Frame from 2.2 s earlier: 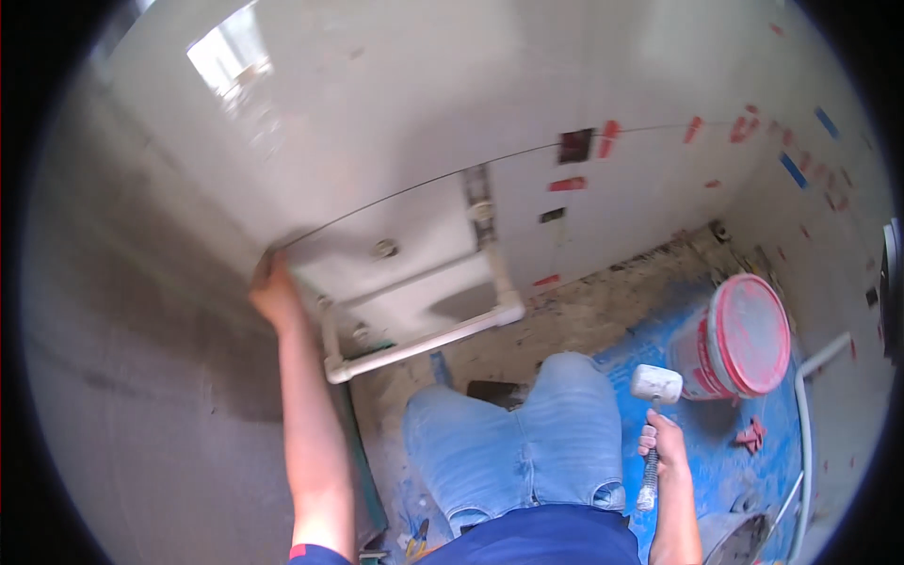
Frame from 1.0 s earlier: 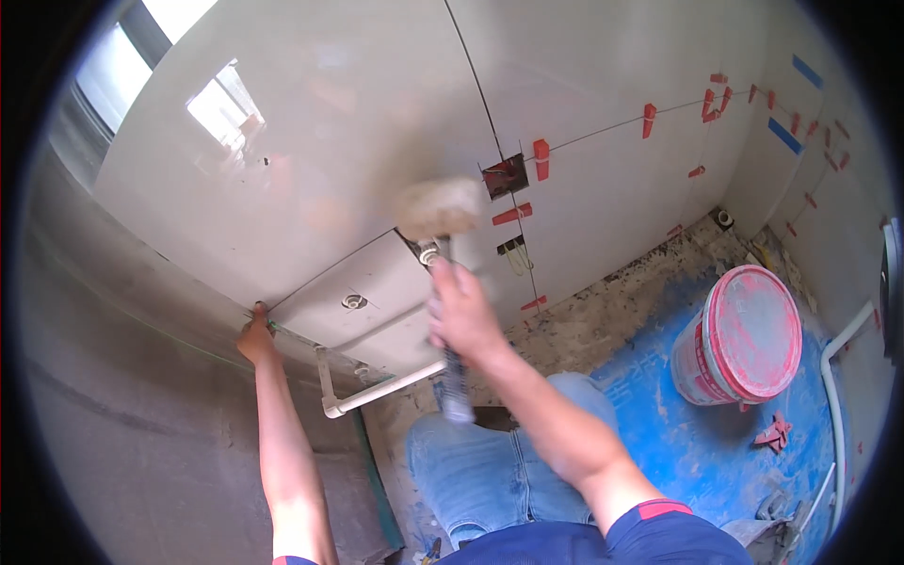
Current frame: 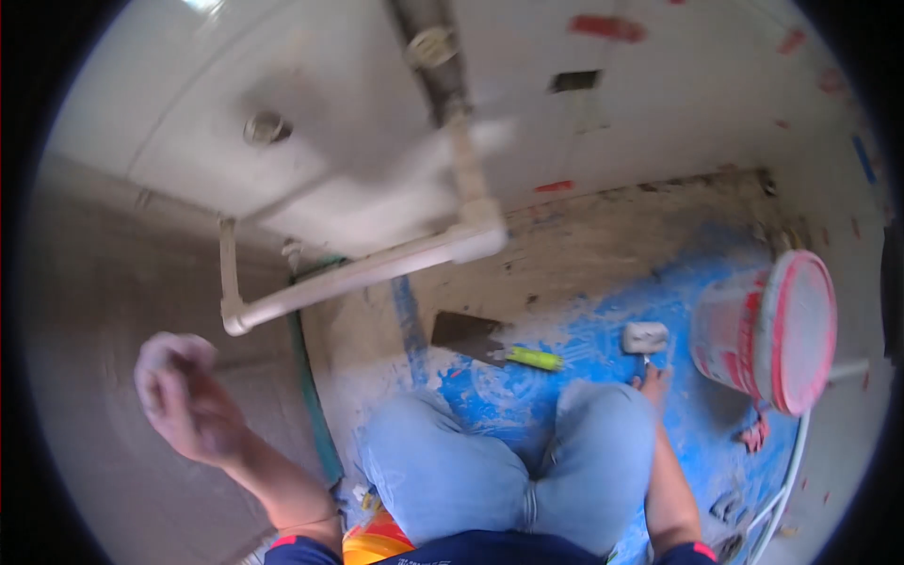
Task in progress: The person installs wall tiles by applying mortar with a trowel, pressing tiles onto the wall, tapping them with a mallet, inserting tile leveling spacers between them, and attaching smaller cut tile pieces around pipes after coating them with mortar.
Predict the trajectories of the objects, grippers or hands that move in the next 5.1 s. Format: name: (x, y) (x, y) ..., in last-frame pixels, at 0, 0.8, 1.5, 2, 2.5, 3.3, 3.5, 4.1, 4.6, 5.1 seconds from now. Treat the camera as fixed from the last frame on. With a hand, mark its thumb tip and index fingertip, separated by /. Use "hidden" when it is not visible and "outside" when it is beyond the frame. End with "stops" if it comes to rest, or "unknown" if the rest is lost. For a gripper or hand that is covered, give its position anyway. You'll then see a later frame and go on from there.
white rubber mallet: (646, 343) hidden hidden hidden hidden hidden hidden (633, 352) (645, 322) hidden
green-handled trowel: (487, 343) (427, 298) (409, 293) (406, 291) (417, 292) (464, 328) stops
left hand: (164, 371)/(168, 339) (362, 255)/(346, 256) (374, 256)/(359, 262) (373, 257)/(363, 272) (371, 261)/(364, 264) (328, 407)/(339, 400) (152, 231)/(149, 214) (135, 212)/(127, 182) unknown
right hand: (636, 379)/(646, 366) (472, 320)/(492, 315) (450, 302)/(467, 300) (449, 299)/(465, 299) (454, 312)/(469, 308) (635, 332)/(640, 328) (646, 357)/(651, 358) (616, 391)/(622, 390) (636, 361)/(641, 363) unknown

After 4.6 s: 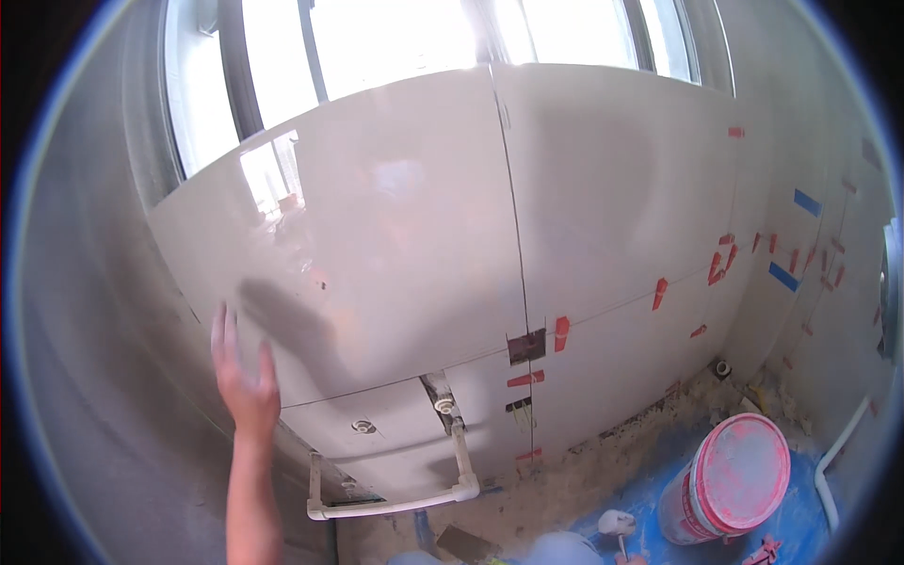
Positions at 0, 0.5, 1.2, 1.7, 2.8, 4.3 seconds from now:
white rubber mallet: (617, 527) (371, 339) (397, 266) (429, 291) (463, 279) (346, 368)
right hand: (612, 554)/(622, 556) (421, 389)/(445, 388) (414, 313)/(441, 345) (450, 340)/(465, 367) (464, 335)/(490, 366) (372, 395)/(400, 399)

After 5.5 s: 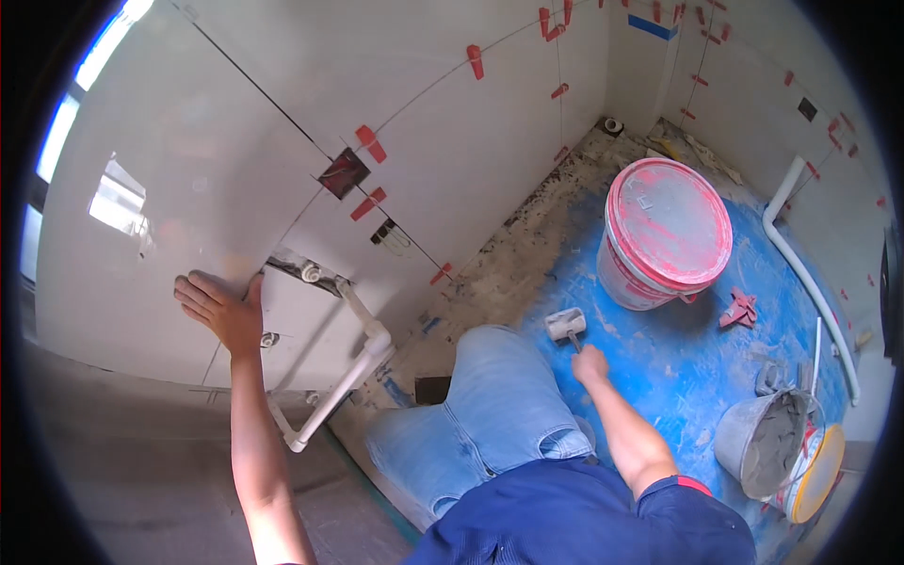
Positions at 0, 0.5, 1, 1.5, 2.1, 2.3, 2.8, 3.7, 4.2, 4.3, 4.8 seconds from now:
white rubber mallet: (568, 328) (419, 310) (318, 319) (317, 319) (585, 323) (604, 343) (605, 352) stops
left hand: (261, 271)/(191, 275) (281, 330)/(255, 302) (266, 343)/(260, 312) (267, 343)/(261, 310) (271, 328)/(254, 294) (266, 326)/(248, 294) (276, 473)/(267, 460) (500, 552)/(493, 551) (495, 556)/(493, 557) (499, 557)/(501, 552) outside
right hand: (574, 355)/(584, 358) (457, 324)/(472, 315) (344, 312)/(370, 293) (345, 313)/(373, 294) (590, 355)/(594, 361) (614, 378)/(616, 376) (611, 236)/(620, 209) (491, 315)/(475, 296) (559, 265)/(555, 247) (593, 246)/(589, 229) (536, 354)/(530, 330)

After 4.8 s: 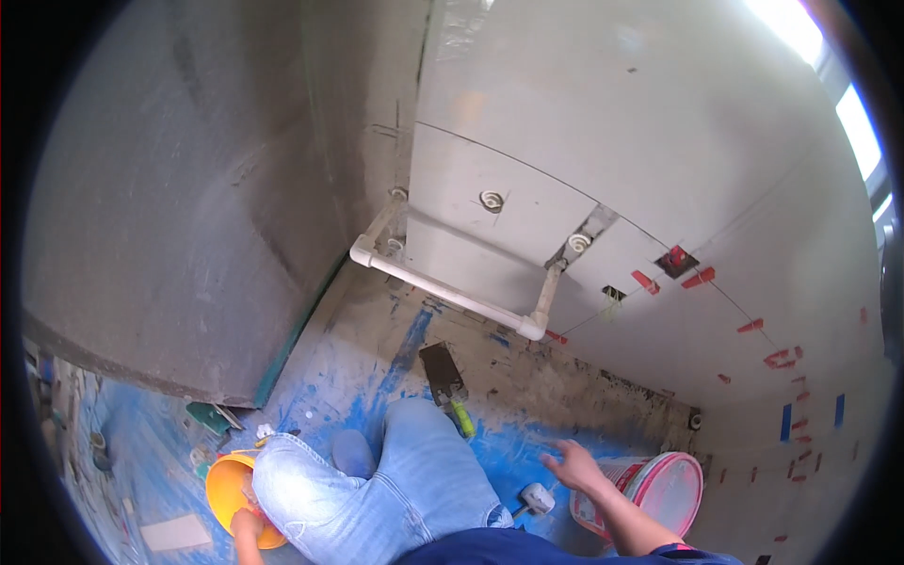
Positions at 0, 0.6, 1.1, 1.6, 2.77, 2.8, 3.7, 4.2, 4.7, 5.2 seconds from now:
red tile leveling wedge: hidden (390, 423) (671, 238) (650, 229) (644, 236) stops
red tile leveling wedge: hidden hidden (424, 404) (430, 402) (429, 371) (431, 372) (536, 245) (463, 123) (460, 132) (460, 137)
red tile leveling wedge: hidden (349, 413) (396, 397) (400, 395) (391, 361) (392, 359) (413, 380) (450, 382) (463, 380) (455, 354)
left hand: (260, 518)/(250, 518) (373, 433)/(365, 421) (414, 409)/(409, 401) (417, 405)/(410, 396) (413, 376)/(405, 372) (415, 376)/(408, 372) (431, 383)/(415, 387) (454, 387)/(442, 384) (459, 387)/(446, 382) (449, 367)/(438, 359)
right hand: (544, 460)/(555, 444) (384, 444)/(375, 413) (667, 234)/(681, 238) (650, 223)/(675, 219) (647, 244)/(657, 249) (622, 265)/(634, 268) (547, 240)/(554, 254) (461, 102)/(491, 118) (467, 114)/(500, 115) (475, 153)/(505, 118)

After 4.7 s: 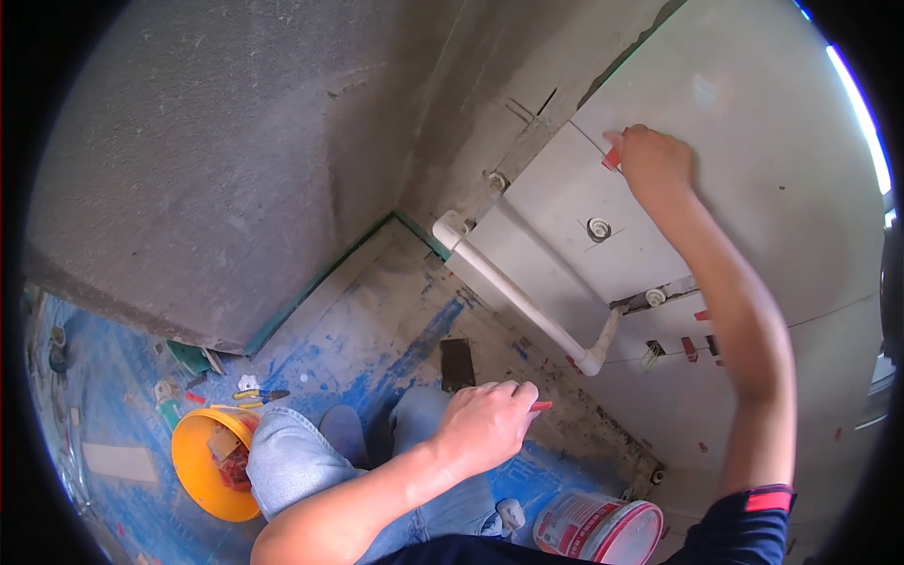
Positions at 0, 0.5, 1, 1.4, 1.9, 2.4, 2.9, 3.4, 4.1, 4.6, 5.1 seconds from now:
red tile leveling wedge: (540, 407) (539, 376) (527, 345) (453, 284) (571, 398) (753, 349) (750, 337) (742, 328) (751, 333) stops
left hand: (533, 413)/(521, 405) (530, 390)/(520, 379) (518, 361)/(505, 354) (476, 281)/(481, 284) (575, 406)/(583, 374) (753, 159)/(784, 104) (766, 167)/(798, 127) (761, 174)/(796, 139) (186, 404)/(177, 390) (236, 446)/(236, 444) (263, 437)/(248, 425)
right hand: (616, 137)/(642, 152) (604, 177)/(647, 159) (611, 164)/(639, 167) (564, 209)/(577, 213) (591, 390)/(578, 393) (753, 354)/(737, 355) (744, 333)/(729, 351) (743, 335)/(734, 349) (785, 319)/(796, 328) unknown

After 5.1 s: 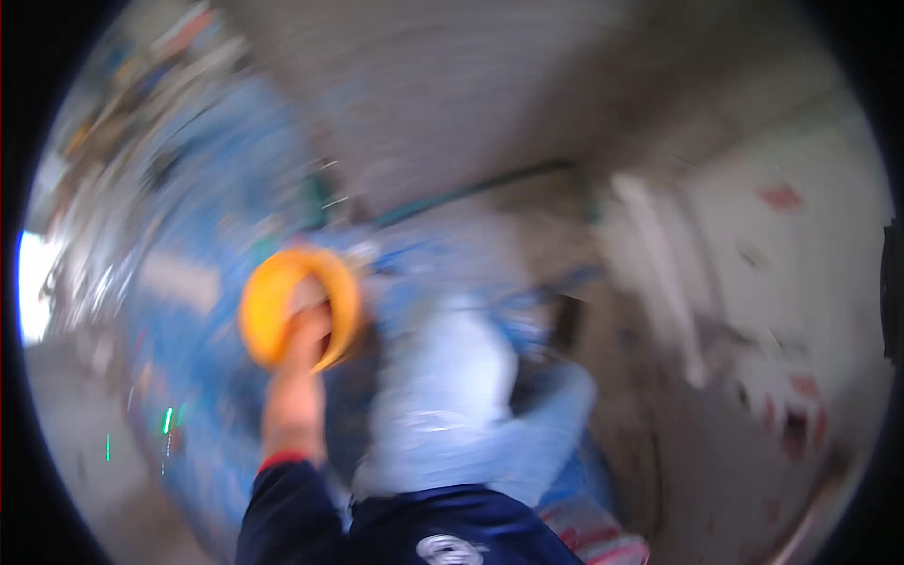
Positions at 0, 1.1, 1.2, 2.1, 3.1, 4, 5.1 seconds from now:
red tile leveling wedge: hidden (683, 480) (813, 460) hidden hidden hidden hidden
left hand: (338, 313)/(329, 297) (703, 483)/(724, 431) (803, 411)/(830, 351) unknown
right hand: (834, 445)/(845, 451) (691, 518)/(703, 511) (802, 503)/(813, 503) unknown

